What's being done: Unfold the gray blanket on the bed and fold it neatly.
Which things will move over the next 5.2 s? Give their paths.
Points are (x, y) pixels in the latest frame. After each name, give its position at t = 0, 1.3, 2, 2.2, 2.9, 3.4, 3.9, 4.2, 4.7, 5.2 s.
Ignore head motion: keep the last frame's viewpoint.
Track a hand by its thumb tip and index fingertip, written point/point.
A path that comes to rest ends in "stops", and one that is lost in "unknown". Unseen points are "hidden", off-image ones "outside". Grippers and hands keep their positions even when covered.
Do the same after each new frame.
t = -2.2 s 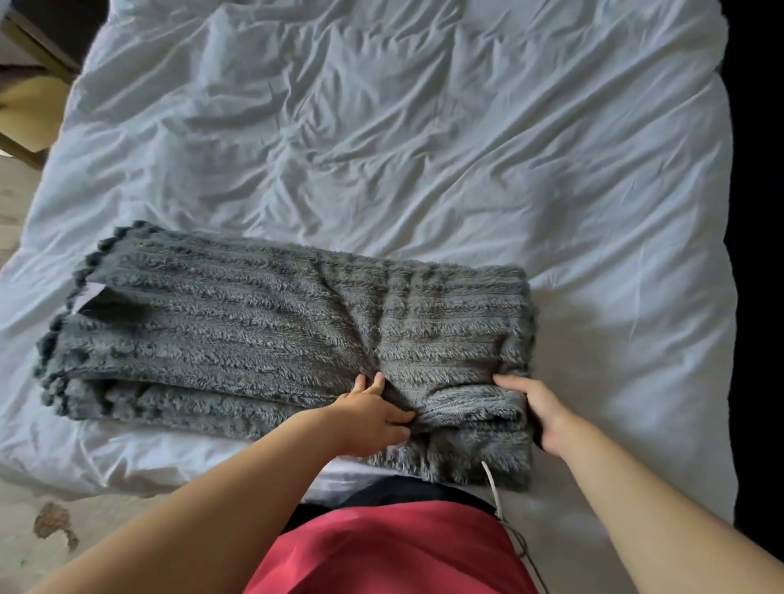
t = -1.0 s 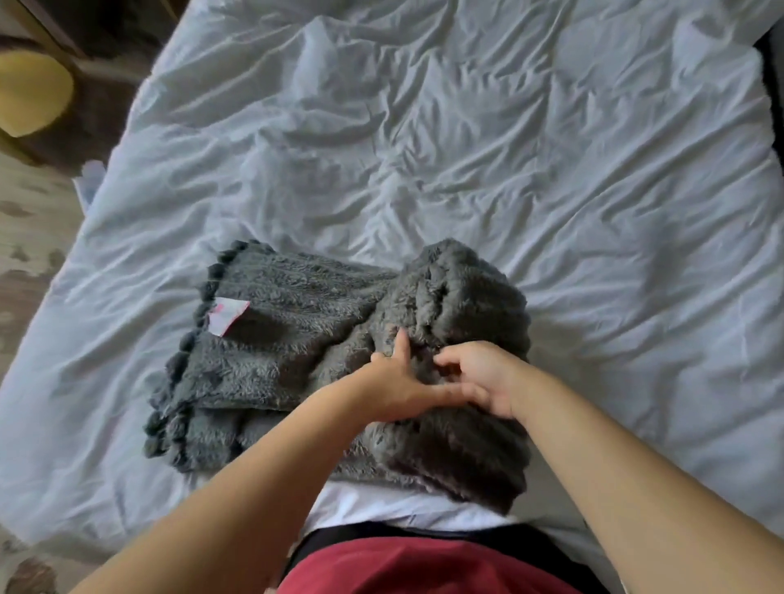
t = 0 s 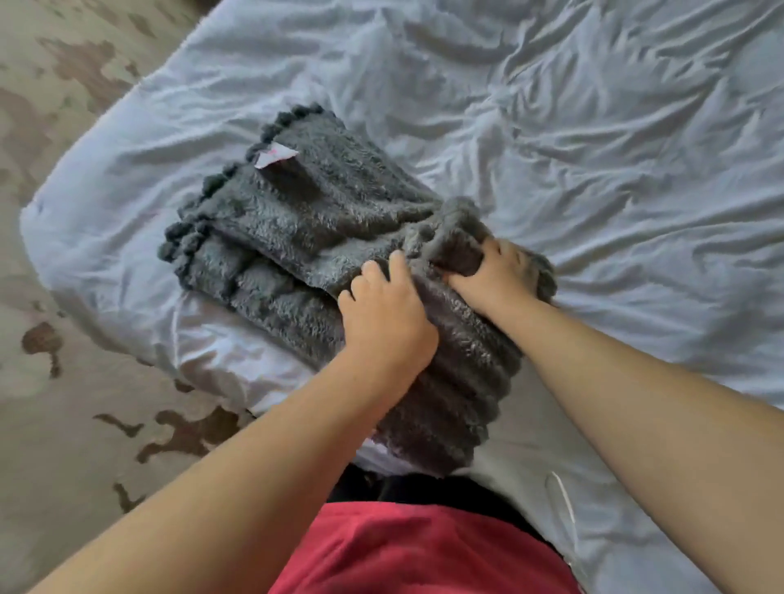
gray ribbed fleece blanket: (361, 276) (380, 265) (386, 280) (379, 278) (292, 222) (211, 184) (228, 190) (258, 194) (264, 192) (268, 194)
left hand: (412, 311)/(391, 255) (420, 281)/(419, 260) (451, 323)/(484, 280) (466, 304)/(448, 277) (293, 245)/(308, 249) (130, 152)/(172, 160) (155, 179)/(139, 163) (188, 191)/(178, 180) (203, 185)/(190, 178) (206, 188)/(191, 183)
right hand: (439, 269)/(482, 234) (443, 261)/(485, 243) (510, 334)/(477, 347) (497, 329)/(471, 339) (306, 191)/(342, 188) (181, 170)/(179, 166) (206, 125)/(209, 81) (251, 130)/(261, 94) (256, 134)/(267, 103) (258, 138)/(267, 108)

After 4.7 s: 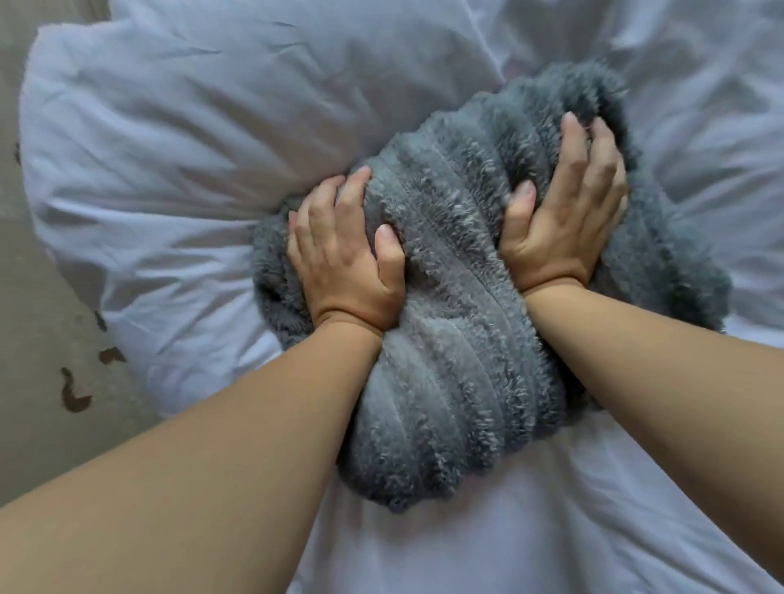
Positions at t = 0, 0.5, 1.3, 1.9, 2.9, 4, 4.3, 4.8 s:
gray ribbed fleece blanket: (472, 282) (469, 276) (483, 285) (528, 346) (520, 296) (531, 367) (527, 378) (506, 322)
left hand: (387, 222)/(360, 170) (383, 219)/(353, 171) (379, 215)/(354, 161) (749, 116)/outside (571, 205)/(568, 152) (389, 259)/(406, 140) (504, 243)/(551, 104) (498, 278)/(554, 214)
right hand: (531, 177)/(579, 117) (522, 176)/(566, 121) (541, 160)/(587, 94) outside (634, 286)/(639, 301) (582, 449)/(655, 446) (603, 465)/(656, 459) (554, 400)/(602, 432)

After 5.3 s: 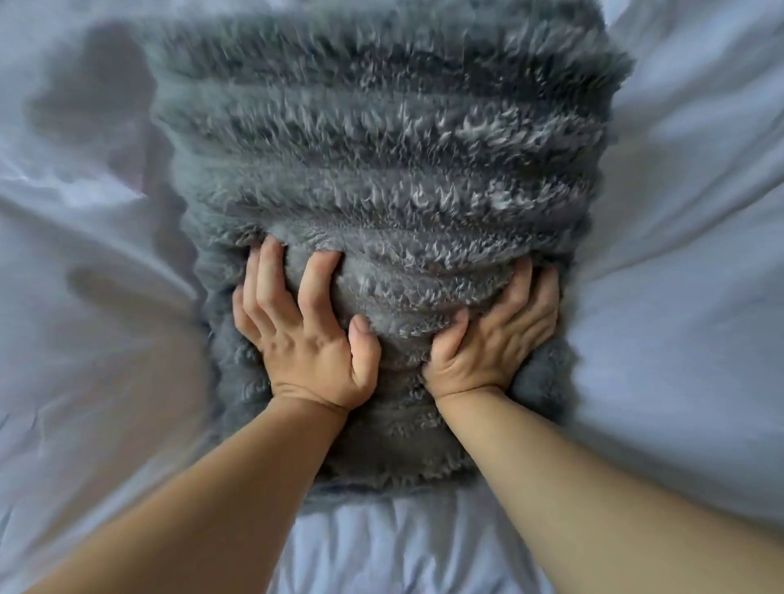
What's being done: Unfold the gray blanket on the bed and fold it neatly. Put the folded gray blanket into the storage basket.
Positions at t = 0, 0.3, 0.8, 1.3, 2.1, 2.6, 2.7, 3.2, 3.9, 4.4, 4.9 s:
gray ribbed fleece blanket: (398, 251) (403, 292) (400, 305) hidden hidden hidden hidden hidden hidden hidden hidden
left hand: (359, 307)/(320, 247) (341, 323)/(281, 223) (286, 349)/(275, 301) unknown
right hand: (469, 289)/(515, 248) (500, 305)/(553, 245) (506, 287)/(583, 243) unknown

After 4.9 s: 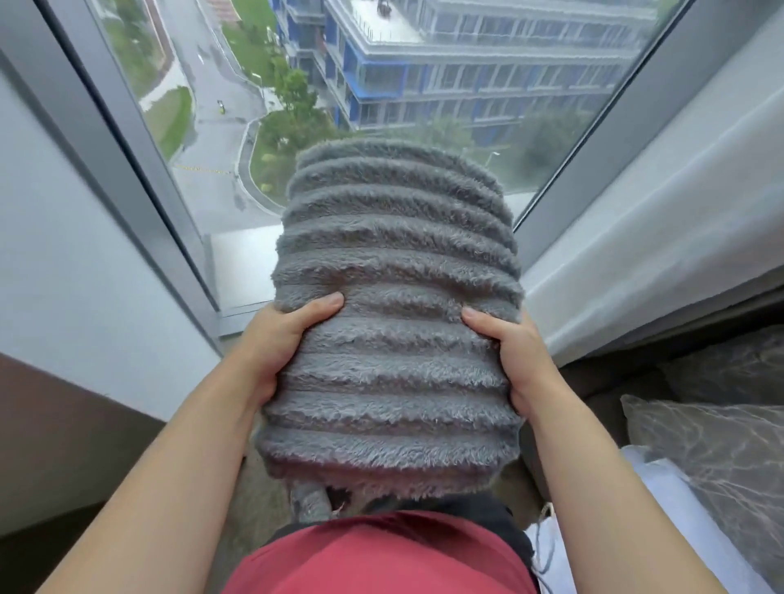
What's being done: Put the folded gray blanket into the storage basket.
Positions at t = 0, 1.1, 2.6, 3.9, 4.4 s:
gray ribbed fleece blanket: (394, 318) (381, 365) (345, 372) (339, 383) (334, 388)
left hand: (345, 305)/(344, 301) (358, 404)/(354, 411) (347, 393)/(349, 396) (316, 393)/(299, 408) (310, 402)/(296, 418)
right hand: (457, 317)/(467, 294) (369, 325)/(348, 329) (345, 348)/(347, 348) (310, 379)/(290, 374) (303, 390)/(286, 388)

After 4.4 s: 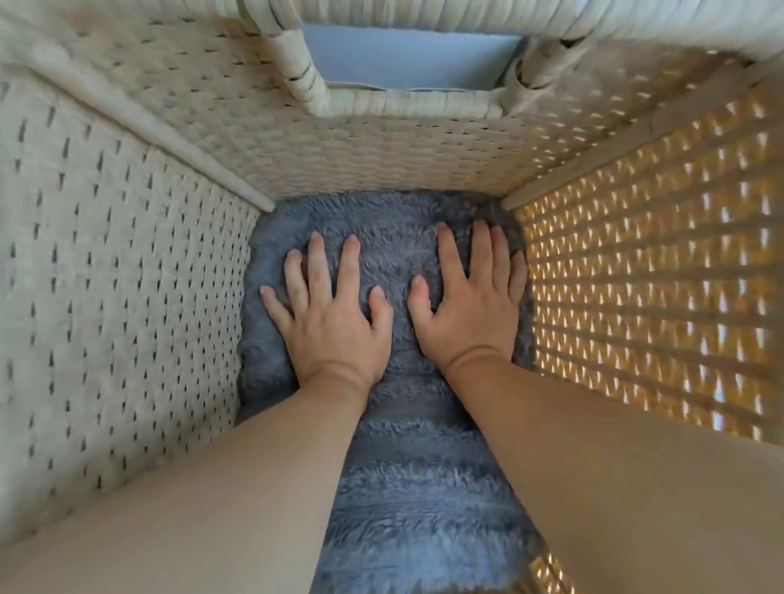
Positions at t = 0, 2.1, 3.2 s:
gray ribbed fleece blanket: (398, 380) (389, 367) (385, 411)
left hand: (376, 290)/(348, 239) (335, 441)/(336, 488) outside/(336, 579)
right hand: (421, 276)/(446, 227) (458, 473)/(461, 479) outside

